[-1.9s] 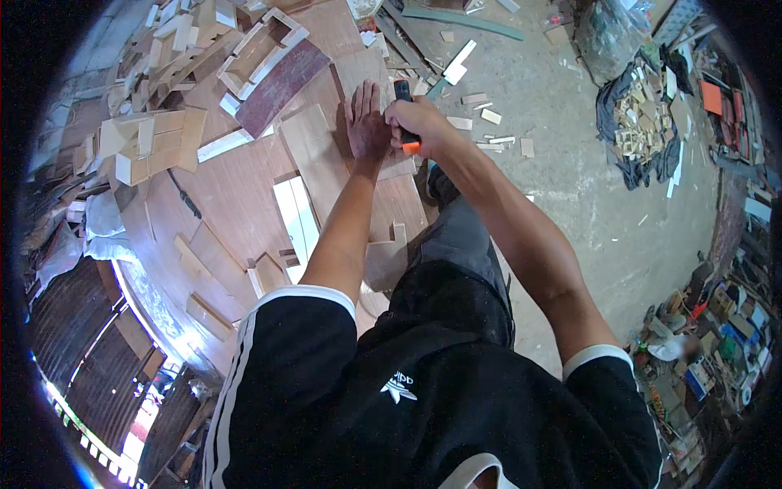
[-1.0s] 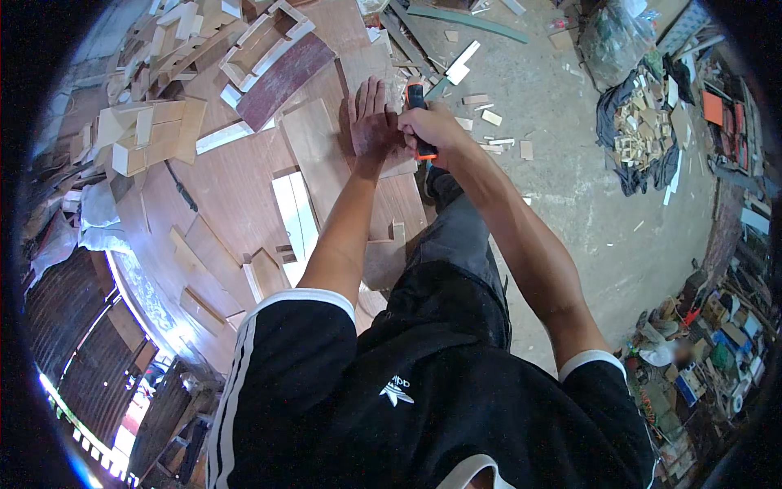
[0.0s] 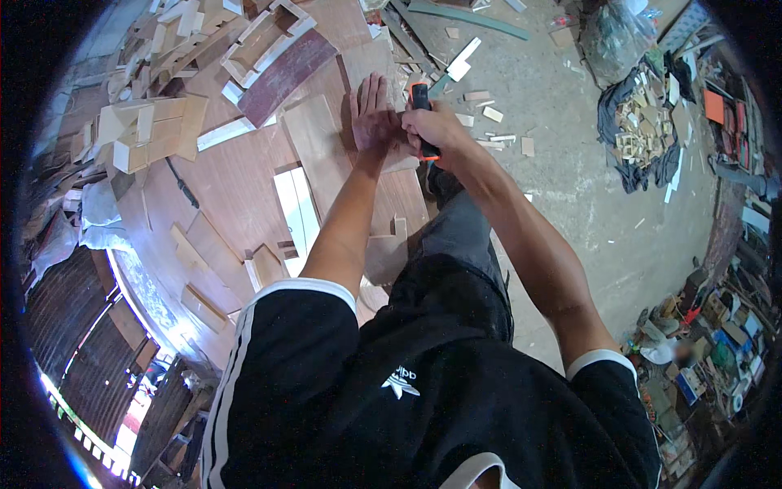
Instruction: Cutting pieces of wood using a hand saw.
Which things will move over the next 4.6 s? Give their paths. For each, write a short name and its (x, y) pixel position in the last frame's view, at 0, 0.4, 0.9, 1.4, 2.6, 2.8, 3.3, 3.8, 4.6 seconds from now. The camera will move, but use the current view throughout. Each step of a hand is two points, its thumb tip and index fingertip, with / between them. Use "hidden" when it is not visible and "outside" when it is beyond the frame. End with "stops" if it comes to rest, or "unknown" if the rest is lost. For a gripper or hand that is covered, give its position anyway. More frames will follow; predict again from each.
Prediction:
hand saw with orange and black handle: (424, 121) (416, 123) (415, 122) (421, 127) (418, 121) (413, 128) (415, 118) (414, 124) (494, 131)
right hand: (400, 123)/(406, 118) (399, 121)/(403, 119) (397, 122)/(403, 119) (401, 124)/(408, 121) (397, 121)/(399, 120) (399, 122)/(401, 119) (402, 116)/(406, 116) (402, 120)/(400, 122) (485, 125)/(491, 123)

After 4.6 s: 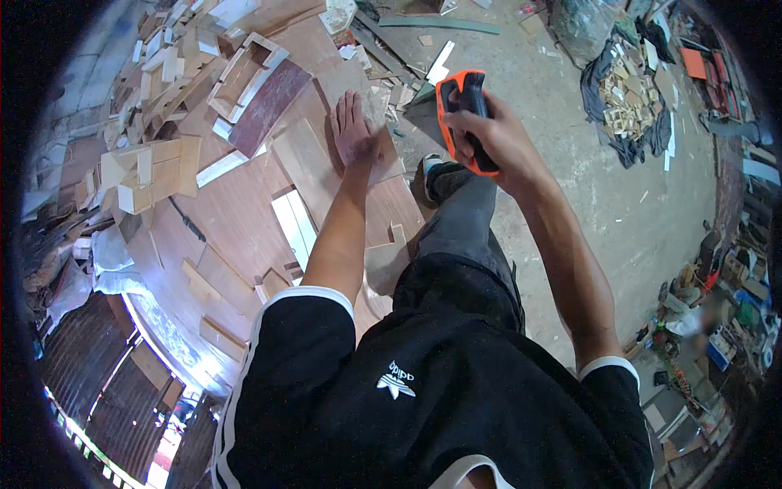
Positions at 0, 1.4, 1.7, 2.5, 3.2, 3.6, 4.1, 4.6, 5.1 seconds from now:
hand saw with orange and black handle: (457, 121) (391, 130) (391, 132) (388, 125) (394, 134) (395, 130) (410, 129) (413, 139) (406, 126)
right hand: (447, 116)/(453, 114) (367, 135)/(373, 132) (368, 137)/(373, 135) (370, 128)/(369, 136) (384, 136)/(385, 136) (378, 125)/(383, 135) (392, 129)/(397, 132) (401, 142)/(405, 141) (383, 129)/(390, 130)

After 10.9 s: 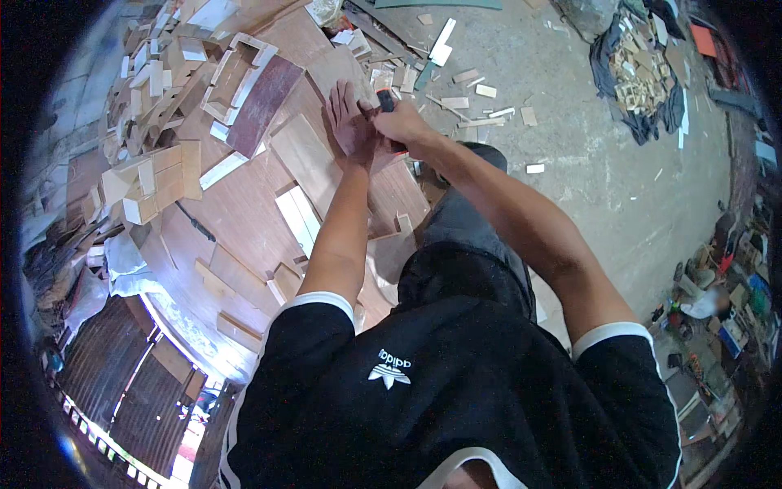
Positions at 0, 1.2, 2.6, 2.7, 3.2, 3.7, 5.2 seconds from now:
hand saw with orange and black handle: (391, 121) (394, 125) (381, 121) (382, 133) (405, 118) (486, 105) (489, 152)
rectangular plywood board: (352, 100) (346, 101) (342, 105) (339, 107) (357, 94) (349, 104) (323, 95)
left hand: (371, 104)/(349, 81) (361, 103)/(343, 84) (357, 109)/(341, 90) (360, 108)/(343, 88) (373, 95)/(359, 74) (357, 103)/(342, 86) (356, 110)/(313, 114)
right hand: (370, 117)/(376, 121) (376, 124)/(378, 129) (359, 127)/(360, 132) (364, 130)/(367, 135) (387, 115)/(392, 120) (482, 145)/(493, 140) (493, 183)/(490, 168)

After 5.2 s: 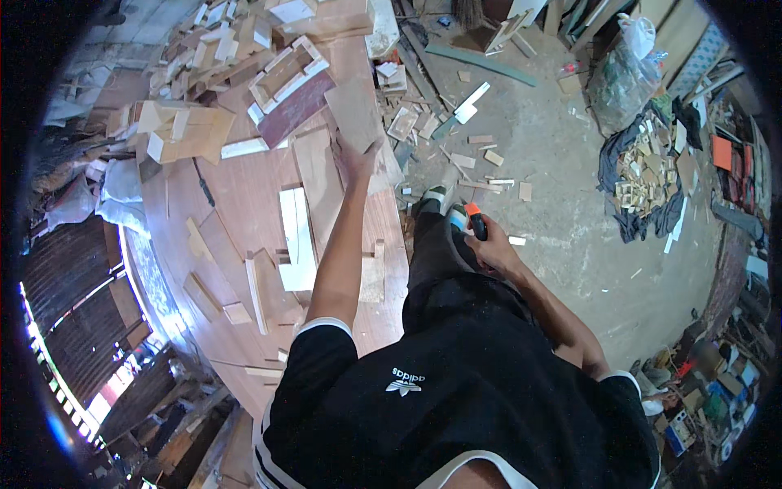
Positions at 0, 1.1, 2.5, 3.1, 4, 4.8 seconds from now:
hand saw with orange and black handle: (473, 213) (440, 195) (393, 178) (405, 167) stops
rectangular plywood board: (356, 117) (373, 137) stops
left hand: (377, 141)/(341, 131) (395, 147)/(387, 123) (391, 145)/(381, 124) (391, 148)/(379, 126) stops
right hand: (467, 239)/(469, 226) (433, 219)/(436, 209) (379, 168)/(380, 169) (387, 167)/(390, 165) stops

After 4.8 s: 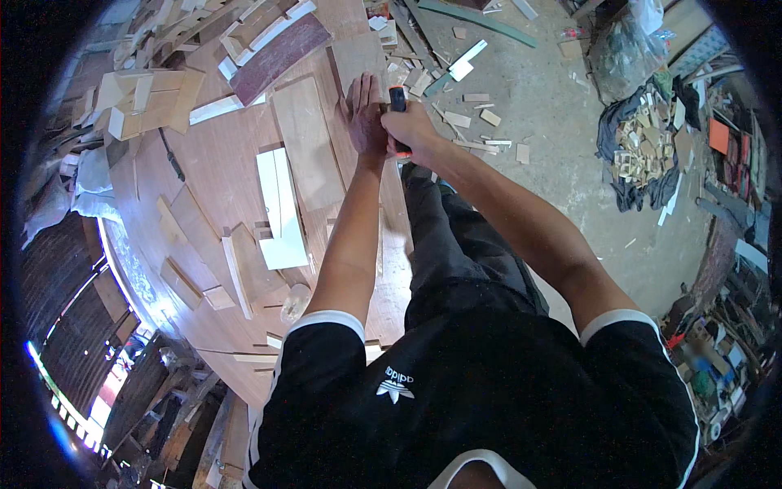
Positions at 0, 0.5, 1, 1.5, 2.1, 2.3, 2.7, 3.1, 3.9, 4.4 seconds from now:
hand saw with orange and black handle: (400, 120) (406, 123) (407, 118) (403, 119) (408, 124) (407, 160) (450, 140) (479, 164) (439, 178) (414, 182)
right hand: (381, 121)/(384, 120) (383, 120)/(387, 119) (384, 120)/(389, 120) (382, 121)/(387, 121) (386, 127)/(390, 127) (388, 160)/(392, 158) (440, 170)/(444, 154) (470, 197)/(479, 180) (427, 229)/(433, 201) (404, 230)/(409, 214)

